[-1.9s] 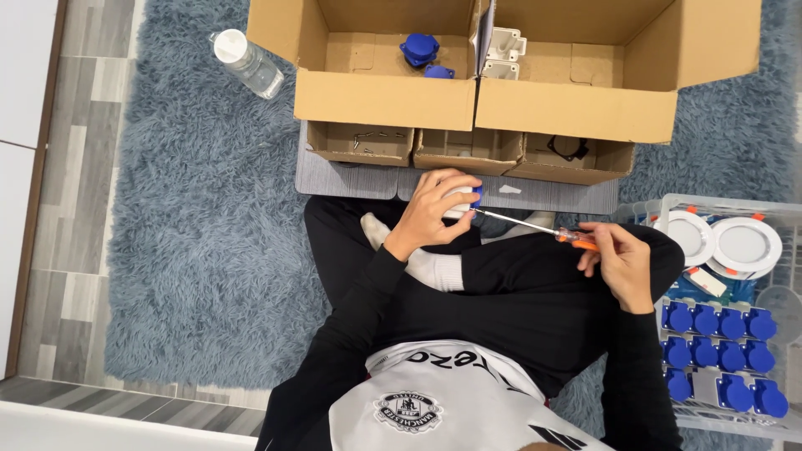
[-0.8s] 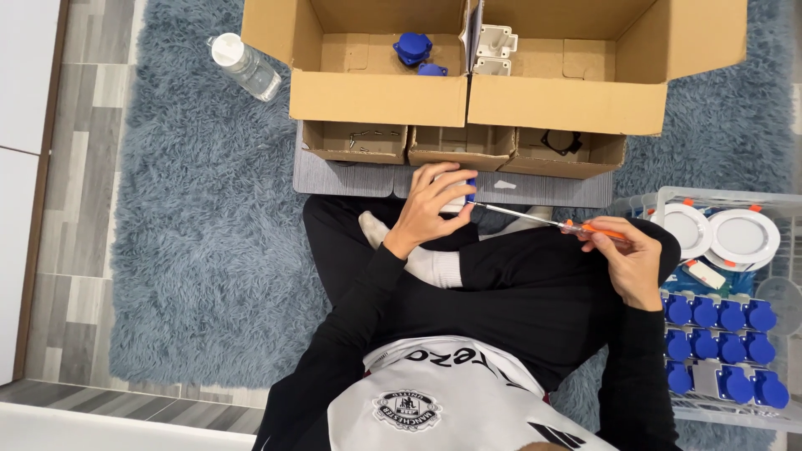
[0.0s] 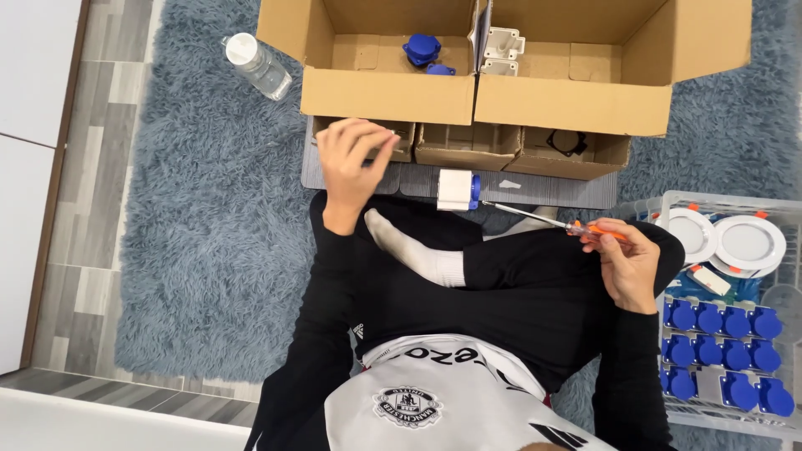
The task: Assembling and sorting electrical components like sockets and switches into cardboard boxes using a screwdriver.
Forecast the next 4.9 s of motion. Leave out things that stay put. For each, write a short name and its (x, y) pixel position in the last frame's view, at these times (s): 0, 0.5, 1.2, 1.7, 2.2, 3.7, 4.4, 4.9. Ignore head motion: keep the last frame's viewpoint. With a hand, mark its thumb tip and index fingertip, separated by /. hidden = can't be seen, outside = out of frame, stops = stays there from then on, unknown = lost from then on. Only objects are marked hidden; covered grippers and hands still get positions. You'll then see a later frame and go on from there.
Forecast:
left hand: (394, 137)/(390, 135) (471, 211)/(470, 171) (471, 209)/(474, 182) (471, 211)/(470, 204) (469, 211)/(472, 201) stops
right hand: (604, 238)/(601, 226) (593, 246)/(599, 224) (611, 232)/(607, 221) (608, 235)/(603, 224) (608, 231)/(603, 221) (585, 235)/(588, 221) (584, 230)/(579, 217) (584, 234)/(587, 218)

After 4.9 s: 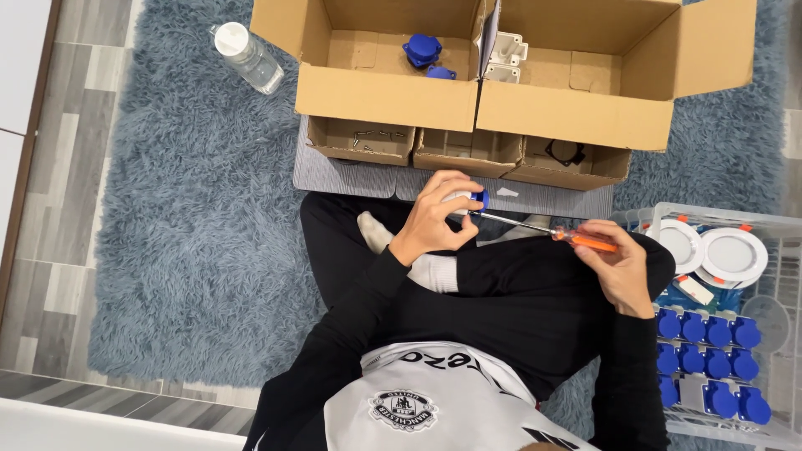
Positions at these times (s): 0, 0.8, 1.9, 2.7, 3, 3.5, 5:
orange-handled screwdriver: (551, 233) (549, 238) (567, 239) (564, 228) (565, 227) (565, 228) (558, 228)
left hand: (469, 216)/(480, 209) (469, 215)/(479, 208) (455, 187)/(460, 185) (474, 205)/(473, 173) (477, 212)/(479, 174) (477, 228)/(479, 194) (476, 212)/(477, 203)
right hand: (582, 243)/(585, 227) (592, 231)/(572, 235) (611, 242)/(598, 236) (606, 244)/(602, 228) (614, 236)/(605, 226) (617, 234)/(605, 226) (612, 230)/(600, 224)

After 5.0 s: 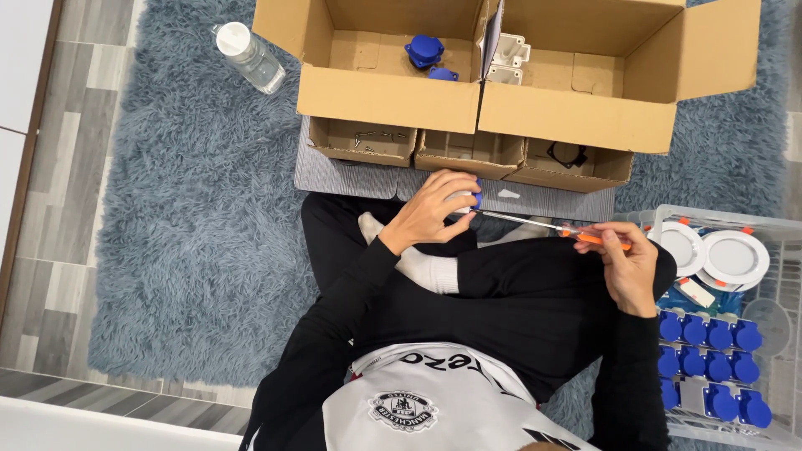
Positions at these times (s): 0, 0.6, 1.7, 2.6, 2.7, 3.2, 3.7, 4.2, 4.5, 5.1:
right hand: (611, 230)/(599, 224) (602, 231)/(594, 224) (594, 225)/(586, 218) (591, 234)/(592, 223) (588, 237)/(593, 225) (592, 229)/(590, 219) (589, 228)/(576, 227) (585, 236)/(590, 223) (593, 224)/(583, 221) (592, 227)/(576, 229)

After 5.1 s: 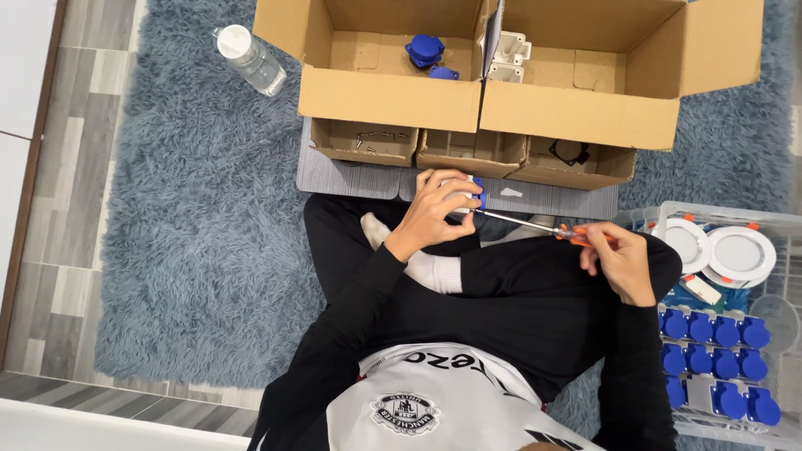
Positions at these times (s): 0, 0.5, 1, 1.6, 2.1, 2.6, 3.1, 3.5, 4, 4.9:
orange-handled screwdriver: (551, 229) (562, 230) (568, 233) (516, 242) (515, 233) (504, 230) (504, 228) (498, 225) (489, 225) (458, 255)
white socket base: (460, 195) (460, 195) (460, 192) (443, 188) (443, 188) (443, 188) (443, 188) (443, 188) (443, 188) (458, 197)
left hand: (473, 213)/(478, 207) (476, 211)/(477, 207) (473, 205)/(480, 198) (386, 130)/(376, 125) (451, 414)/(558, 369) (466, 347)/(539, 302) (372, 294)/(398, 272) (388, 317)/(410, 291) (511, 342)/(535, 295) (474, 215)/(477, 204)
right hand: (594, 226)/(578, 227) (598, 237)/(591, 228) (602, 240)/(595, 231) (539, 241)/(537, 234) (530, 234)/(531, 230) (526, 232)/(527, 228) (526, 231)/(527, 226) (518, 231)/(522, 225) (507, 239)/(508, 230) (457, 274)/(462, 259)

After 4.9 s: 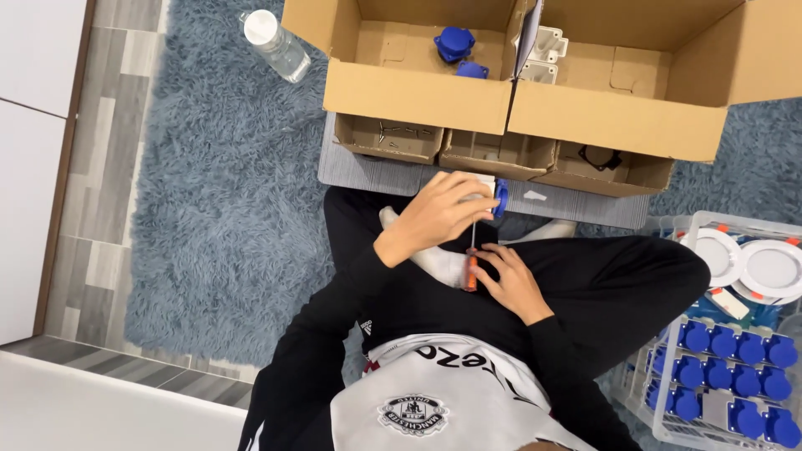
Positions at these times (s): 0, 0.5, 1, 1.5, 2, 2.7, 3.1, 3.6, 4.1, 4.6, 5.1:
orange-handled screwdriver: (472, 253) (473, 255) (475, 257) (475, 258) (478, 271) (478, 271) (478, 271) (474, 251) (494, 245) (529, 265) (534, 278)
blue socket with flip lid: (499, 198) (491, 193) (481, 197) (472, 193) (471, 242) (467, 247) (455, 252) (445, 237) (428, 218) (415, 216) (434, 235)
black rubber gasket: hidden hidden hidden hidden (481, 241) (519, 252) (550, 210) (594, 152) stops
left hand: (492, 213)/(496, 202) (480, 214)/(508, 197) (486, 219)/(500, 193) (481, 215)/(494, 190) (482, 265)/(481, 248) (478, 272)/(470, 255) (464, 279)/(450, 258) (457, 253)/(443, 222) (431, 227)/(432, 205) (413, 214)/(422, 196) (441, 225)/(447, 219)
right hand: (471, 268)/(476, 253) (471, 260)/(473, 252) (470, 261)/(473, 254) (472, 262)/(474, 254) (503, 247)/(501, 237) (546, 237)/(537, 237) (675, 184)/(676, 170) (463, 265)/(472, 250) (495, 267)/(492, 245) (544, 284)/(536, 260) (547, 294)/(551, 279)

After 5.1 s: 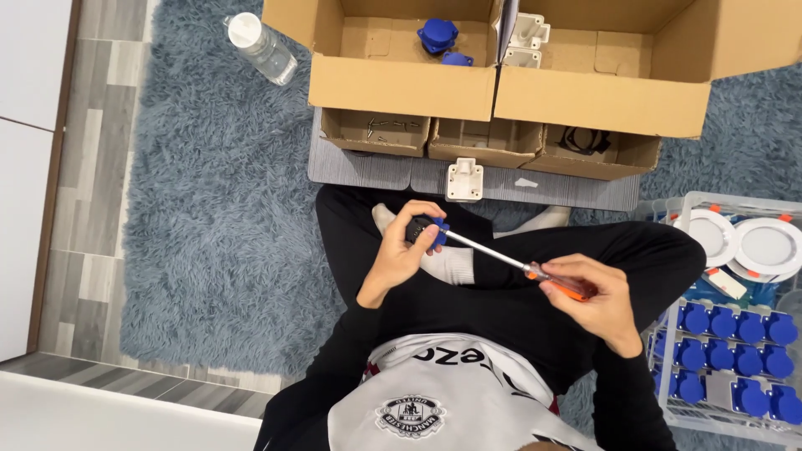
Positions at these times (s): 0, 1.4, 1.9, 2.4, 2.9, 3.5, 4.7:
left hand: (433, 222)/(439, 215) (445, 225)/(446, 223) (449, 230)/(446, 233) (452, 239)/(447, 224) (455, 231)/(450, 208) (452, 228)/(446, 210) (458, 229)/(448, 219)
right hand: (542, 285)/(545, 269) (540, 287)/(541, 278) (533, 281)/(526, 273) (539, 296)/(541, 271) (535, 286)/(542, 267) (535, 283)/(546, 264) (531, 286)/(538, 268)

